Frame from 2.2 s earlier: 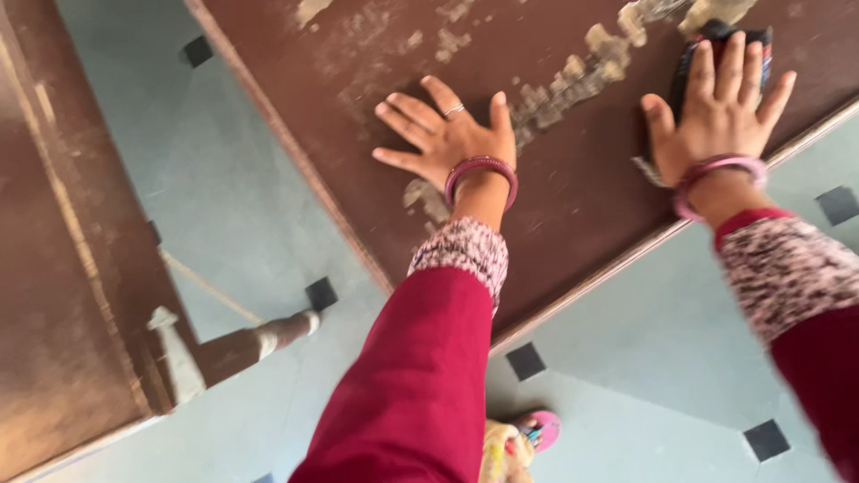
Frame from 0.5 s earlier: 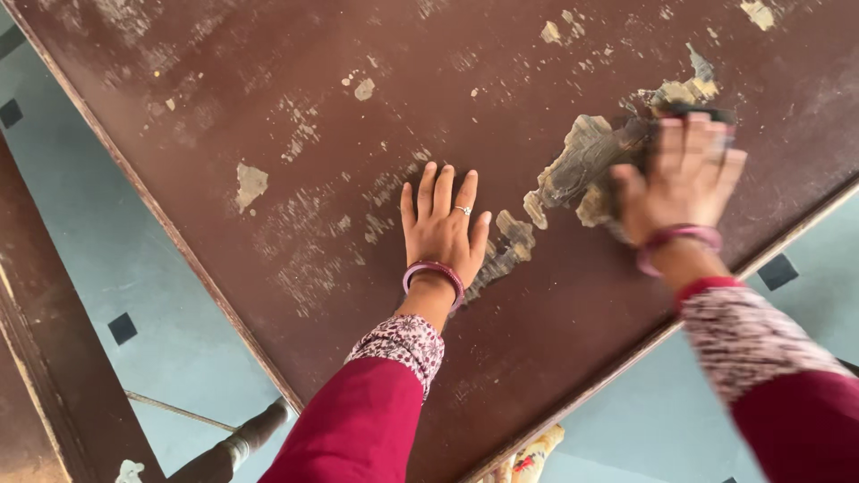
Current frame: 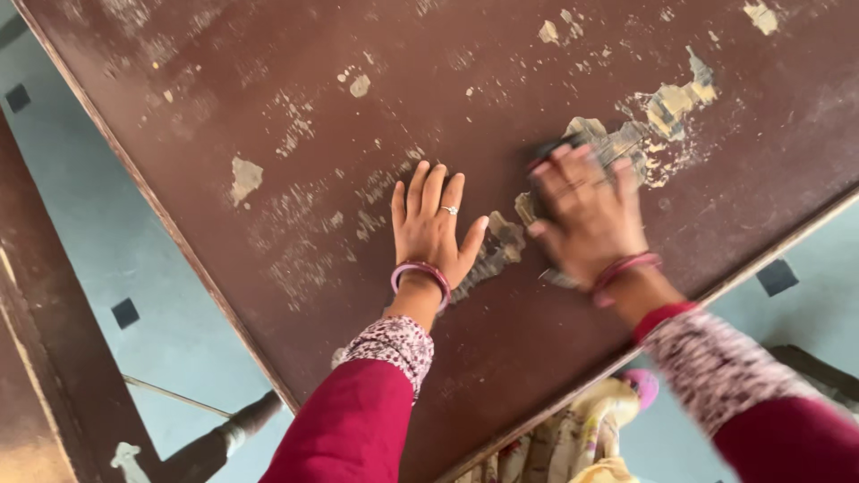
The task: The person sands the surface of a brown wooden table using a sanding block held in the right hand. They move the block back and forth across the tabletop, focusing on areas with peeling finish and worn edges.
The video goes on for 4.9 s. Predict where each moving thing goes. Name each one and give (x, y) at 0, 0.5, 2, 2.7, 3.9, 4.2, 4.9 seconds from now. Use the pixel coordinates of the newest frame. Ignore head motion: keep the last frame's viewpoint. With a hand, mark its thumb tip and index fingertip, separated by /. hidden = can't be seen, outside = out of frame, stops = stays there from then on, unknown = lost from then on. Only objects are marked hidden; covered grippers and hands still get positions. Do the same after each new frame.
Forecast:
dark red-and-blue cloth sanding pad: (570, 185) (646, 185) (726, 125) outside outside outside outside
left hand: (482, 220)/(456, 177) (597, 205)/(570, 152) (673, 103)/(621, 58) (664, 100)/(614, 53) outside outside outside
right hand: (536, 228)/(550, 166) (607, 236)/(624, 167) (684, 179)/(704, 109) outside outside outside outside

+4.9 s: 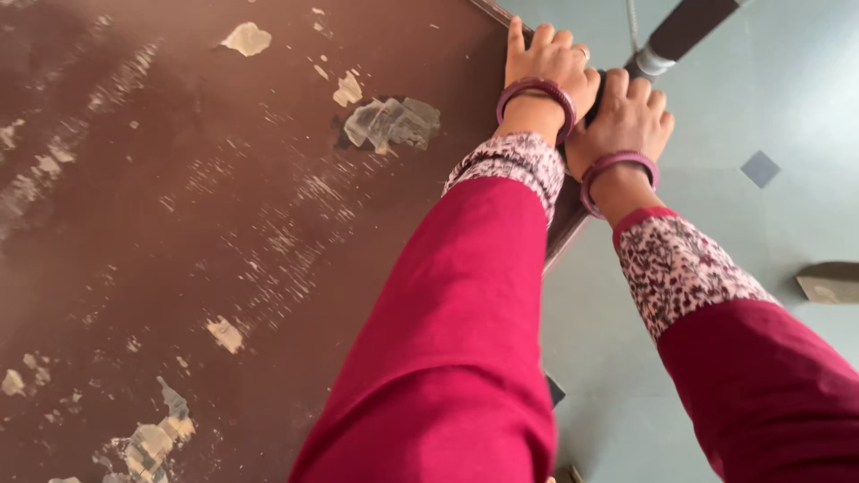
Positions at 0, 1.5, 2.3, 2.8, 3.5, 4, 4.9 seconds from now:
dark red-and-blue cloth sanding pad: (603, 97) (401, 75) (387, 197) (268, 336) (307, 455) (300, 459) (305, 412)
left hand: (598, 58)/(587, 43) (237, 270)/(176, 248) (244, 407)/(175, 372) (263, 469)/(193, 429) outside outside outside
right hand: (572, 98)/(616, 68) (354, 123)/(369, 52) (344, 234)/(367, 170) (262, 386)/(236, 325) outside/(277, 447) outside/(262, 451) (303, 456)/(273, 407)

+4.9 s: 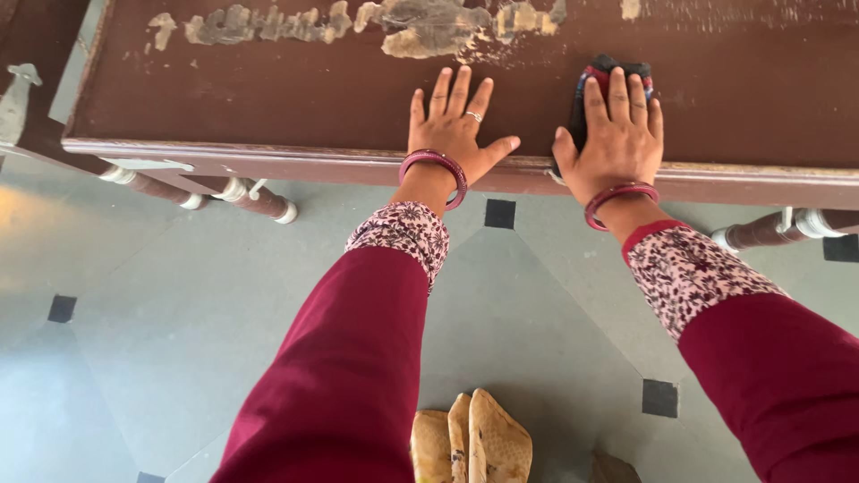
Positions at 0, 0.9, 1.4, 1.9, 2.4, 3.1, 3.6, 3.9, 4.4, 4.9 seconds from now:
dark red-and-blue cloth sanding pad: (612, 99) (467, 91) (537, 104) (460, 85) (394, 62) (191, 83) (291, 4) (194, 61) (201, 35) (177, 4)
left hand: (517, 141)/(487, 76) (365, 124)/(337, 73) (362, 129)/(346, 79) (366, 123)/(353, 88) (247, 110)/(219, 71) (160, 88)/(126, 66) (158, 79)/(130, 62) (160, 79)/(118, 60) (117, 71)/(79, 56) (122, 76)/(137, 108)
right hand: (564, 130)/(596, 77) (408, 121)/(450, 67) (494, 135)/(523, 85) (413, 115)/(446, 62) (356, 113)/(381, 49) (169, 124)/(162, 68) (265, 41)/outside (186, 109)/(175, 55) (180, 77)/(186, 24) (157, 40)/outside

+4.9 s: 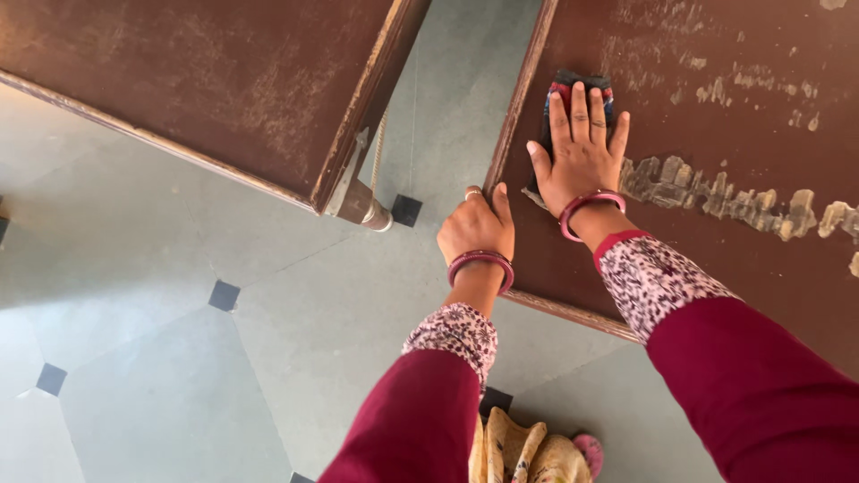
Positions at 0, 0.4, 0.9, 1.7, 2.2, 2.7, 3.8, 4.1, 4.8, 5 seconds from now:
dark red-and-blue cloth sanding pad: (578, 113) (536, 143) (507, 136) (284, 95) (289, 101) (364, 126) (343, 141) (327, 77) (198, 72) (151, 75)
brown wooden table with scratches and a ring mark: (228, 74) (228, 74) (228, 74) (334, 69) (358, 68) (393, 52) (466, 32) stops
left hand: (501, 185)/(485, 207) (503, 182)/(486, 204) (435, 189)/(432, 199) (238, 165)/(274, 152) (250, 154)/(276, 137) (344, 194)/(341, 204) (279, 122)/(215, 153) (308, 142)/(231, 118) (149, 124)/(90, 88) (133, 119)/(95, 90)
right hand: (534, 142)/(562, 87) (509, 185)/(519, 130) (501, 117)/(512, 100) (279, 151)/(251, 95) (272, 150)/(246, 96) (363, 177)/(337, 118) (364, 192)/(329, 162) (311, 132)/(302, 84) (188, 118)/(171, 62) (150, 116)/(131, 64)

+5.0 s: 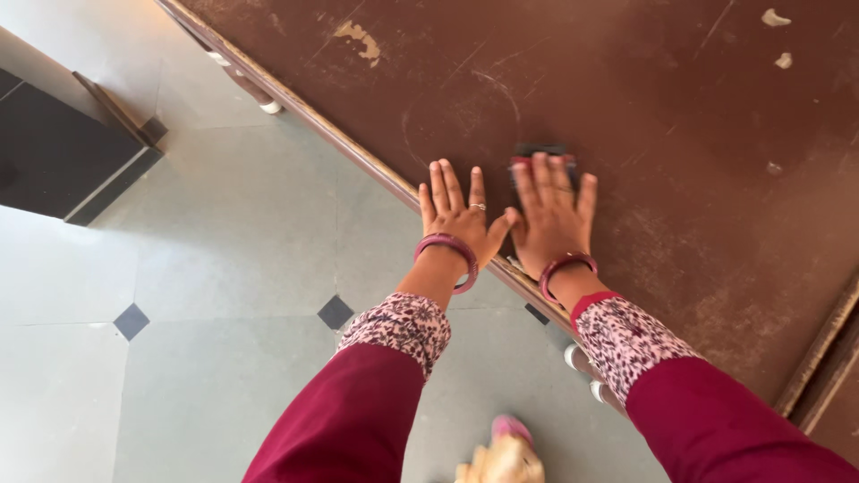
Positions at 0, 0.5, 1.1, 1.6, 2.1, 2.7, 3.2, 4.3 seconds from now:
dark red-and-blue cloth sanding pad: (544, 180) (528, 125) (488, 33) (433, 88) (371, 72) (446, 127) (341, 35) (307, 44)
left hand: (513, 213)/(476, 166) (410, 113)/(390, 75) (391, 80)/(379, 35) (352, 83)/(365, 50) (290, 54)/(301, 25) (287, 68)/(301, 27) (286, 62)/(305, 24) (266, 61)/(291, 24)
right hand: (515, 210)/(528, 162) (484, 153)/(507, 107) (446, 59)/(472, 17) (393, 107)/(423, 66) (324, 78)/(362, 50) (399, 125)/(449, 109) (297, 53)/(332, 22) (285, 100)/(291, 37)

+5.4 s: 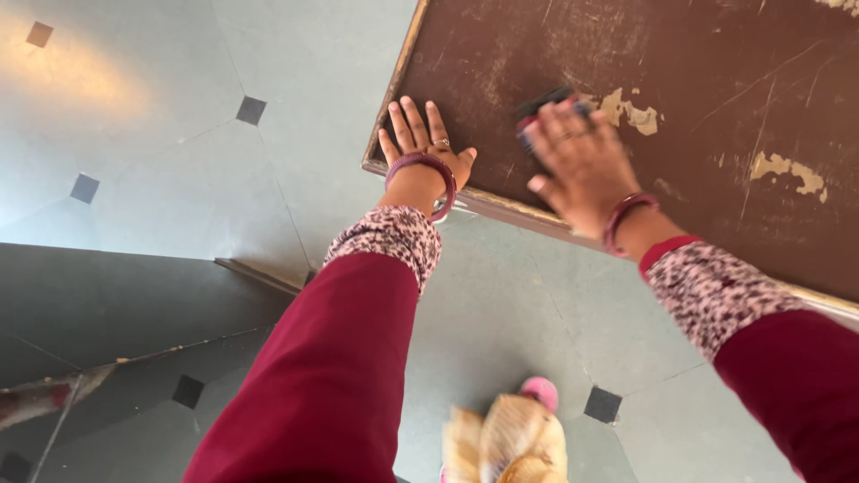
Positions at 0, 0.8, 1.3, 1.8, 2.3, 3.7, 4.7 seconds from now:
dark red-and-blue cloth sanding pad: (558, 127) (519, 61) (429, 63) outside outside outside outside
left hand: (470, 152)/(425, 104) (389, 92)/(389, 123) (386, 90)/(376, 105) (415, 31)/(399, 6) outside outside outside
right hand: (529, 182)/(530, 123) (468, 90)/(496, 32) (406, 116)/(405, 57) (432, 26)/outside outside outside outside

